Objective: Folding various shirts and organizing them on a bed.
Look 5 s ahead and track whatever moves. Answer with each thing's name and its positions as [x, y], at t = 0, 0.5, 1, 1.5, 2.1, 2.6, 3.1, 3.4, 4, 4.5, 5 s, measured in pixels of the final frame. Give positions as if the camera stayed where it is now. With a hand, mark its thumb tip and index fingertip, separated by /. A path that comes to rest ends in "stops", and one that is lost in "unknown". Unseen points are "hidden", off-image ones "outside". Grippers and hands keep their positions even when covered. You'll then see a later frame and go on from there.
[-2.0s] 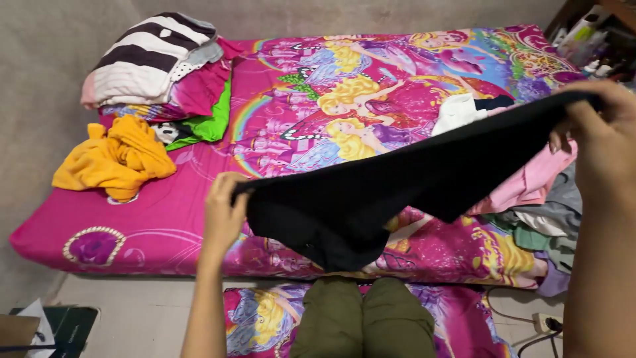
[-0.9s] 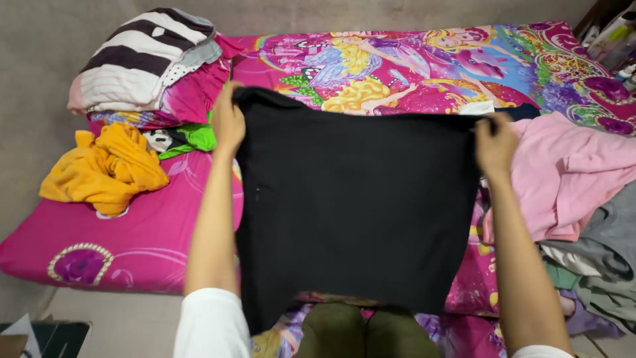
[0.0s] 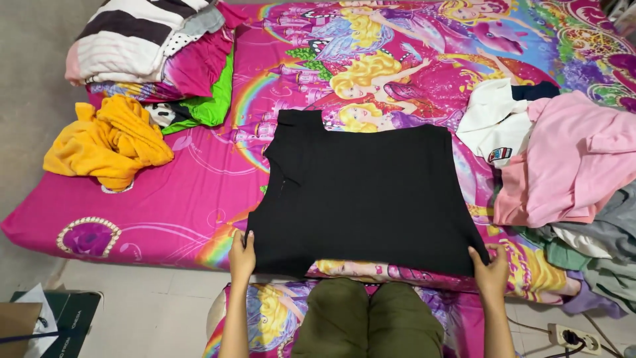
black T-shirt: [368, 197] [363, 201] [360, 200] [356, 190] [356, 190] [359, 198] [361, 195] [357, 188] [359, 180] stops
left hand: [251, 232]/[246, 240] [266, 160]/[256, 158] [274, 138]/[267, 139] [330, 150]/[326, 135] [303, 211]/[299, 192] [265, 255]/[244, 250] [263, 279]/[268, 281] [251, 220]/[253, 221] [258, 203]/[257, 209] [250, 221]/[249, 224] [255, 213]/[245, 218]
right hand: [470, 248]/[482, 249] [447, 166]/[450, 153] [438, 135]/[437, 128] [376, 162]/[385, 140] [418, 220]/[430, 200] [460, 271]/[473, 257] [468, 287]/[464, 259] [480, 248]/[476, 238] [458, 227]/[463, 211] [460, 230]/[460, 219] [453, 237]/[452, 218]

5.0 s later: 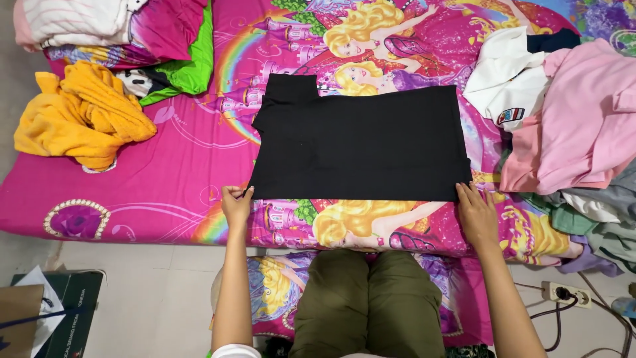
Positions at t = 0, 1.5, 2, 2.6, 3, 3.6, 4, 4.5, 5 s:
black T-shirt: [360, 147] [357, 184] [370, 180] [366, 193] [365, 196] [356, 195] stops
left hand: [251, 188]/[241, 193] [262, 154]/[249, 156] [280, 110]/[274, 111] [245, 183]/[247, 186] [258, 156]/[254, 162] [255, 156]/[245, 159] [319, 159]/[312, 143] [385, 180]/[384, 158] [447, 197]/[438, 170]
right hand: [460, 203]/[460, 184] [437, 139]/[436, 115] [453, 120]/[452, 118] [471, 191]/[468, 179] [470, 191]/[465, 181] [470, 198]/[465, 185] [463, 161]/[463, 152] [445, 167]/[457, 148] [460, 196]/[473, 190]

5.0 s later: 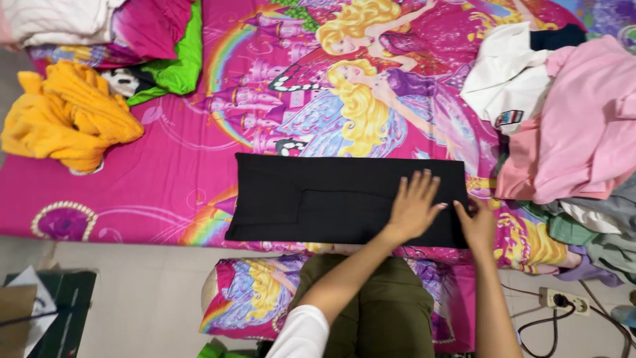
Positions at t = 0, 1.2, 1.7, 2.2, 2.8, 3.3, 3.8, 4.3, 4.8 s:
black T-shirt: [348, 201] [287, 191] [296, 189] [291, 196] [291, 196] [290, 199] [293, 200] [357, 175] [353, 172]
left hand: [442, 205]/[433, 177] [224, 172]/[245, 163] [244, 168]/[236, 176] [278, 173]/[266, 153] [270, 182]/[259, 162] [334, 251]/[335, 224] [319, 240]/[330, 223] [303, 130]/[302, 122] [299, 215]/[319, 203]
right hand: [456, 203]/[470, 196] [302, 172]/[300, 155] [341, 149]/[346, 147] [298, 195]/[301, 166] [319, 191]/[321, 161] [336, 167]/[340, 155] [345, 167]/[348, 157] [441, 115]/[435, 112] [404, 209]/[401, 205]

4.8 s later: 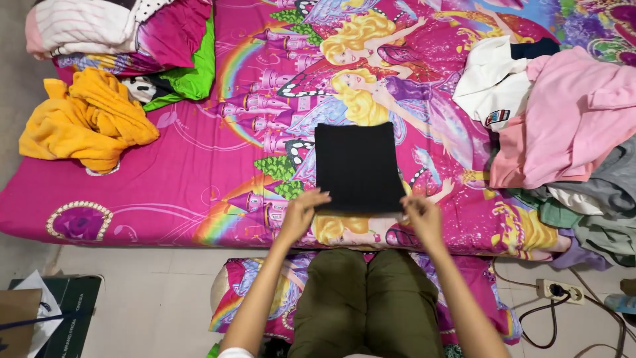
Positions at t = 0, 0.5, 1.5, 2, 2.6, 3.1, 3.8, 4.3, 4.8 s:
black T-shirt: [358, 169] [356, 187] [358, 193] [356, 196] [190, 140] [190, 169] [188, 174] [200, 172] [200, 172]
left hand: [309, 209]/[328, 197] [336, 186]/[334, 165] [322, 212]/[309, 201] [318, 196]/[316, 196] [141, 126]/[144, 120] [158, 194]/[154, 210] [153, 194]/[145, 202] [386, 144]/[382, 137] [573, 121]/[575, 93]
right hand: [406, 202]/[403, 199] [373, 185]/[383, 166] [394, 215]/[407, 199] [391, 206]/[386, 187] [247, 137]/[256, 103] [219, 201]/[220, 175] [228, 210]/[224, 197] [423, 179]/[426, 176] [541, 162]/[561, 164]

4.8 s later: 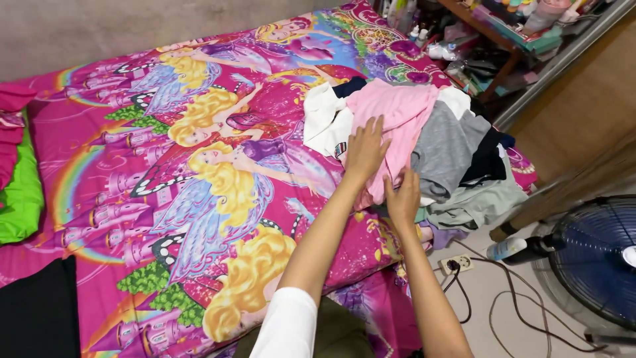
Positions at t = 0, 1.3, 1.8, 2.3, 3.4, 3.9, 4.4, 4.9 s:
light pink V-neck T-shirt: [393, 129] [199, 159] [125, 229] [165, 242] [243, 250] [247, 246] [245, 247] [235, 243]
left hand: [389, 139]/[380, 118] outside outside outside [243, 330]/[233, 324] outside outside [121, 341]/[130, 337]
right hand: [386, 177]/[399, 173] [394, 95]/[375, 75] unknown

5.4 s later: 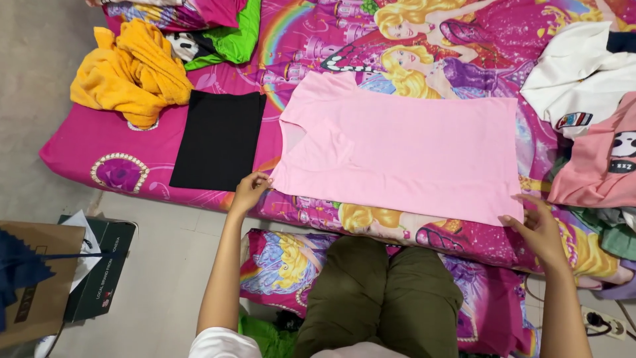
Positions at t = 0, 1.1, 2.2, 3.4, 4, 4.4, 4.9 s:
light pink V-neck T-shirt: [399, 151] [396, 150] [397, 169] [398, 166] [395, 186] [395, 190] [387, 190]
left hand: [270, 180]/[269, 180] [271, 184]/[258, 183] [288, 128]/[278, 131] [298, 86]/[296, 83] [285, 137]/[278, 144] [283, 132]/[274, 131] [280, 130]/[274, 133]
right hand: [506, 221]/[515, 198] [500, 229]/[501, 207] [503, 147]/[498, 126] [535, 150]/[534, 147] [507, 212]/[509, 201] [515, 201]/[514, 190] [501, 164]/[506, 163]

